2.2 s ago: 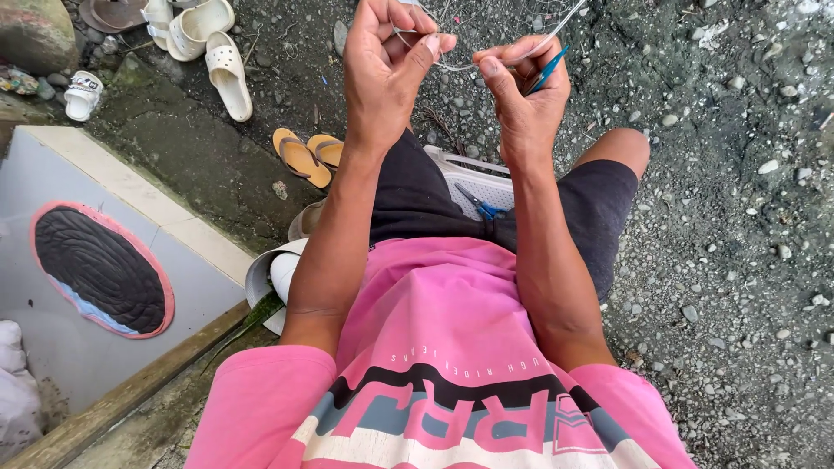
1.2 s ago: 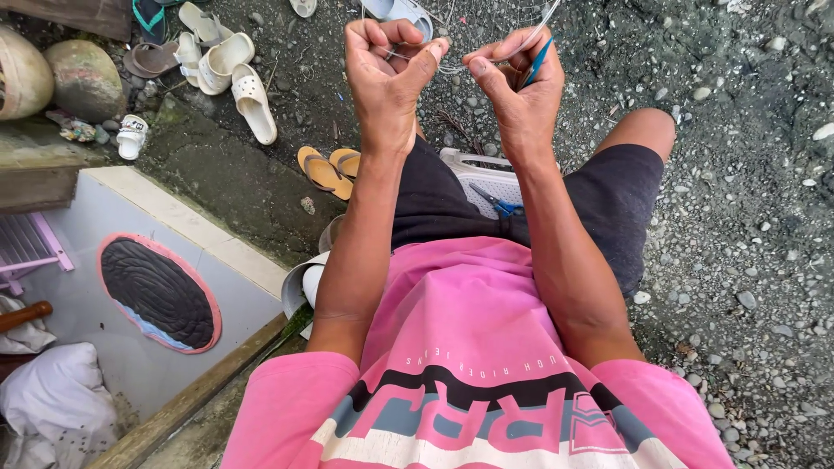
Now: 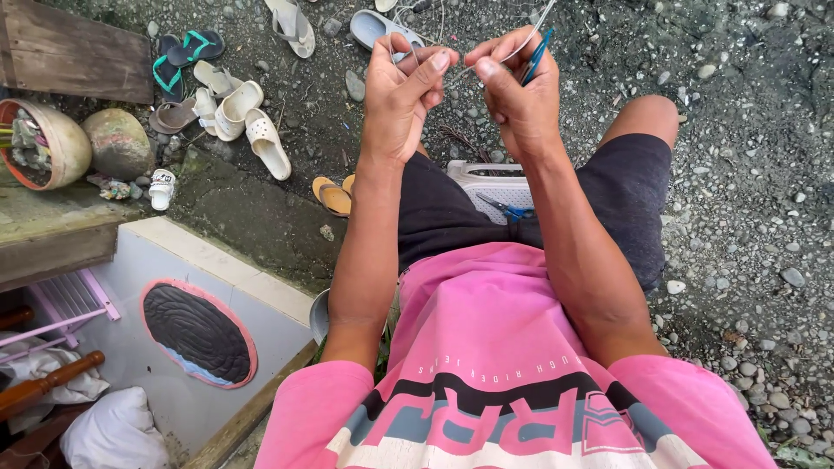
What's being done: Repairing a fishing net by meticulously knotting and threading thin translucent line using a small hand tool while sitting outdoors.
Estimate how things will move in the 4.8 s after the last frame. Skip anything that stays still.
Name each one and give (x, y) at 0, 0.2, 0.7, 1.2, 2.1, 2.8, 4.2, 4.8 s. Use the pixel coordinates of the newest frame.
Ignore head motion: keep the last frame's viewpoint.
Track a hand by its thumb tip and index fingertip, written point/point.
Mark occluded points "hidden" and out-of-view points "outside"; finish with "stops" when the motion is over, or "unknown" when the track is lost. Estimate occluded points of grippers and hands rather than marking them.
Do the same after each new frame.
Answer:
translucent fishing net with white edge cord: (456, 76) (458, 63) (463, 77) (461, 72) (496, 80) (485, 102) (443, 89) (484, 85)
teal plastic netting needle: (537, 57) (552, 52) (540, 68) (527, 70) (565, 69) (562, 103) (515, 82) (552, 81)
left hand: (441, 61)/(404, 53) (426, 68)/(398, 55) (452, 79)/(406, 72) (452, 78)/(447, 55) (436, 82)/(442, 82) (452, 84)/(445, 78) (422, 93)/(404, 101) (475, 81)/(436, 81)
right hand: (480, 63)/(499, 61) (504, 50)/(515, 51) (484, 73)/(510, 73) (481, 76)/(493, 55) (523, 56)/(543, 44) (520, 79)/(548, 92) (478, 73)/(502, 87) (505, 72)/(531, 83)

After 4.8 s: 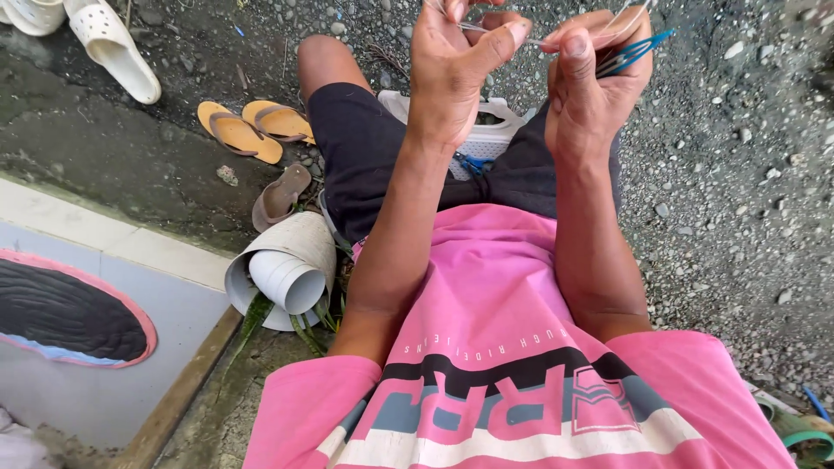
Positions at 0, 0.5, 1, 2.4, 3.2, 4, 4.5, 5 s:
translucent fishing net with white edge cord: (532, 42) (520, 42) (519, 40) (498, 62) (458, 55) (479, 44) (436, 30) (412, 37)
teal plastic netting needle: (632, 55) (622, 45) (629, 45) (562, 53) (552, 25) (535, 31) (514, 62) (503, 80)
blue-handled scissors: (472, 163) (472, 163) (472, 163) (472, 163) (472, 163) (472, 163) (455, 152) (491, 98)
left hand: (519, 33)/(458, 23) (501, 37)/(444, 24) (488, 33)/(454, 29) (469, 56)/(454, 49) (429, 44)/(442, 52) (462, 43)/(433, 43) (430, 36)/(390, 35) (401, 45)/(361, 41)
right hand: (577, 32)/(590, 48) (571, 29)/(584, 44) (578, 29)/(590, 48) (531, 44)/(519, 50) (476, 43)/(480, 54) (514, 25)/(524, 30) (451, 168)/(468, 128) (473, 85)/(470, 77)

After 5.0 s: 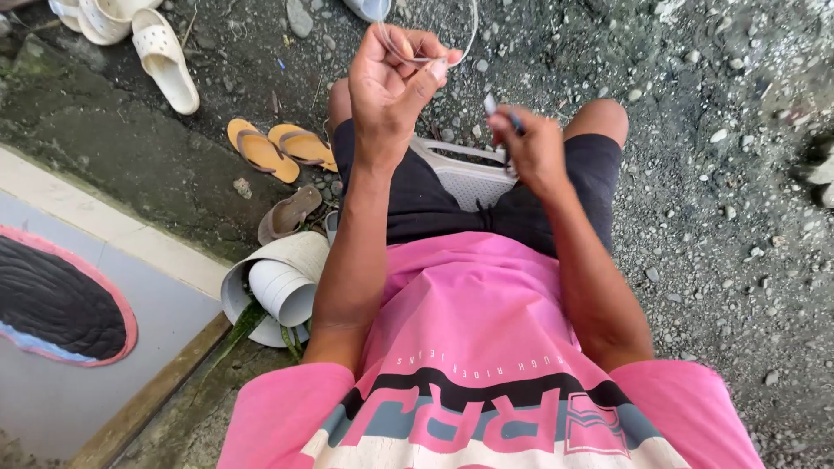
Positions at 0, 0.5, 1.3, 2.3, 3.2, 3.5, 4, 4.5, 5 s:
translucent fishing net with white edge cord: (450, 64) (459, 74) (469, 79) (464, 64) (463, 52) (450, 53) (464, 55) outside (394, 27)
teal plastic netting needle: (515, 122) (520, 67) (530, 76) (507, 54) (519, 57) (502, 40) (522, 59) (458, 179) (454, 30)
blue-handled scissors: (503, 135) (488, 55) (493, 55) (527, 106) (510, 114) (511, 105) (520, 106) (454, 183) (487, 207)
left hand: (440, 68)/(408, 62) (451, 79)/(419, 73) (465, 76)/(433, 67) (473, 70)/(451, 62) (459, 54)/(436, 48) (462, 56)/(442, 53) (450, 51)/(423, 46) outside (377, 10)/(386, 40)
right hand: (488, 124)/(486, 118) (483, 48)/(492, 48) (496, 49)/(501, 48) (485, 79)/(514, 103) (470, 81)/(494, 110) (463, 72)/(484, 92) (484, 65)/(501, 102) (448, 196)/(454, 185) (406, 40)/(405, 43)

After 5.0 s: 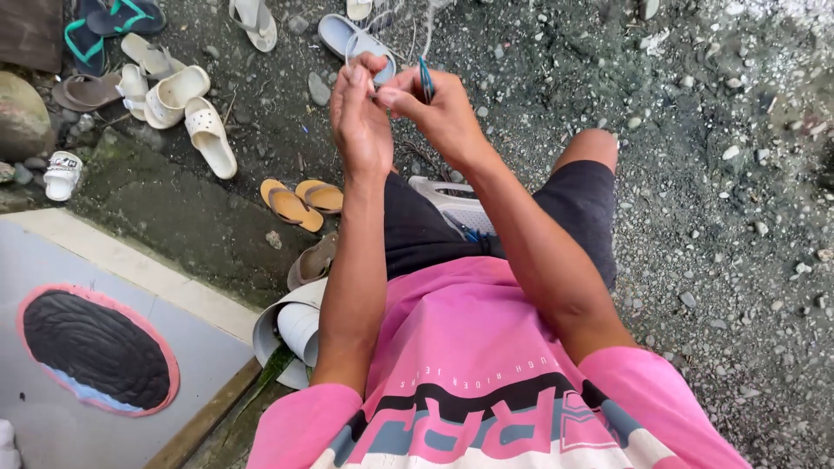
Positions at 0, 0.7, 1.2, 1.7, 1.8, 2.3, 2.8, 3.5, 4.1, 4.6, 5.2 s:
translucent fishing net with white edge cord: (375, 86) (407, 102) (446, 94) (435, 110) (431, 117) (421, 96) (399, 100) (436, 95) (414, 100) (414, 110) (524, 120)
teal plastic netting needle: (426, 82) (448, 47) (521, 85) (505, 100) (503, 103) hidden hidden (467, 124) (489, 111) (487, 70) (594, 132)
blue-handled scissors: (474, 236) (474, 236) (474, 236) (474, 236) (474, 236) (461, 223) (474, 200) (460, 137) (474, 137) (464, 124) (542, 164)
left hand: (359, 75)/(370, 96) (378, 90)/(382, 95) (384, 74)/(399, 88) (375, 75)/(393, 92) (384, 76)/(397, 87) (399, 96)/(400, 95) (383, 92)/(376, 99) (410, 103)/(404, 116) (393, 92)/(390, 101) (368, 81)/(370, 89) (476, 101)/(519, 84)
right hand: (386, 95)/(386, 97) (444, 44)/(410, 62) (476, 79)/(476, 83) (465, 97)/(465, 104) (461, 102)/(465, 109) (454, 231)/(473, 207) (479, 206)/(481, 196) (446, 117)/(457, 134) (455, 105)/(457, 122) (439, 75)/(442, 82) (549, 119)/(556, 123)

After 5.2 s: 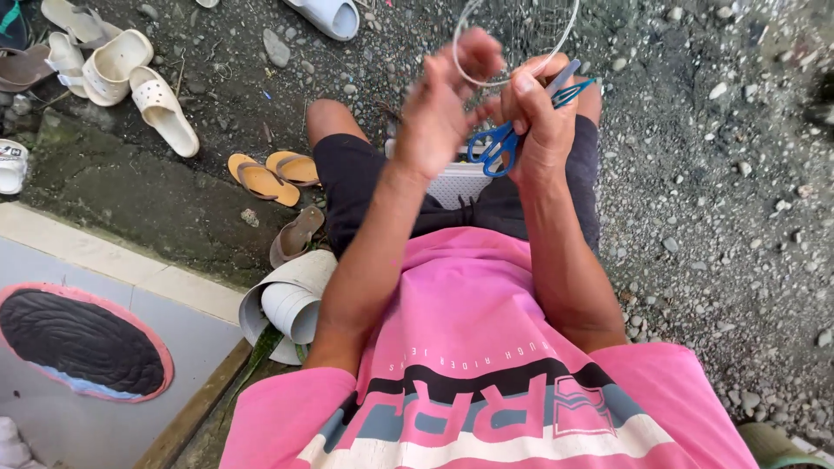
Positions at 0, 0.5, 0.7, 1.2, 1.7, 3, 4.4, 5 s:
translucent fishing net with white edge cord: (491, 83) (502, 97) (498, 107) (490, 98) (477, 113) (462, 82) outside (453, 54)
teal plastic netting needle: (569, 92) (583, 94) (575, 102) (586, 83) (529, 122) (536, 106) (481, 56) (529, 65)
blue-handled scissors: (515, 130) (524, 132) (522, 137) (546, 118) (514, 100) (513, 134) outside (506, 19)
left hand: (435, 65)/(484, 40) (460, 49)/(471, 54) (496, 69)/(510, 56) (473, 62)/(479, 65) (466, 64)/(477, 69) (432, 29)/(450, 14) (419, 23)/outside (381, 10)/outside
right hand: (519, 80)/(527, 84) (530, 82)/(535, 84) (523, 88)/(531, 87) (552, 80)/(529, 64) (499, 94)/(519, 95) (509, 98)/(497, 102) outside/(499, 9) (498, 51)/(497, 42)

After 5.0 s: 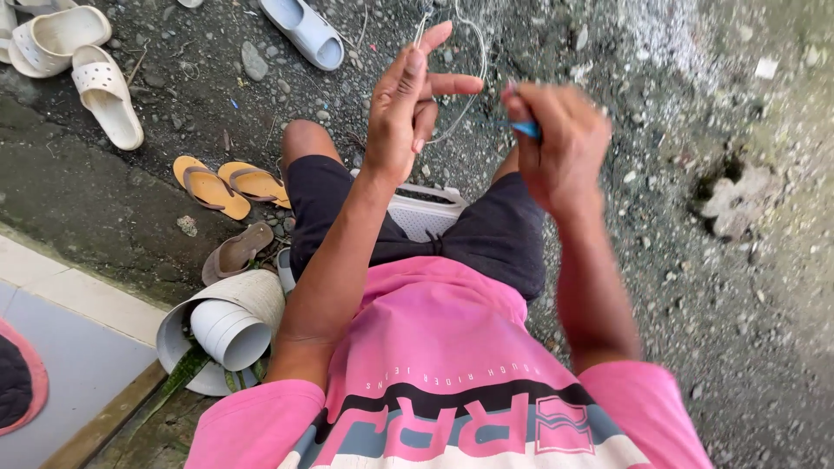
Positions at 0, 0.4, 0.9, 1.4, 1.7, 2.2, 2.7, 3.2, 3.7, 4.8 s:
translucent fishing net with white edge cord: (467, 107) (460, 100) (445, 91) (414, 89) (428, 119) (458, 98) (455, 84) (473, 150) (455, 64) (405, 76)
teal plastic netting needle: (524, 129) (522, 114) (520, 94) (517, 72) (529, 114) (518, 122) (527, 82) (565, 93) (503, 43) (559, 153)
blue-handled scissors: (511, 89) (413, 222) (418, 230) stops
left hand: (415, 59)/(448, 26) (397, 56)/(413, 2) (396, 69)/(407, 14) (348, 23)/(365, 19) (366, 58)/(375, 55) (439, 89)/(394, 88) (427, 79)/(385, 79) (429, 89)/(435, 96) (462, 148)/(429, 102) (423, 124)/(375, 100)
right hand: (500, 113)/(499, 105) (400, 234)/(404, 227) (451, 120)/(429, 139) (486, 40)/(466, 25) (500, 86)/(485, 71) (476, 105)/(468, 97) (485, 60)/(477, 64) (530, 71)/(522, 76) (495, 51)/(462, 40) (497, 155)/(501, 149)

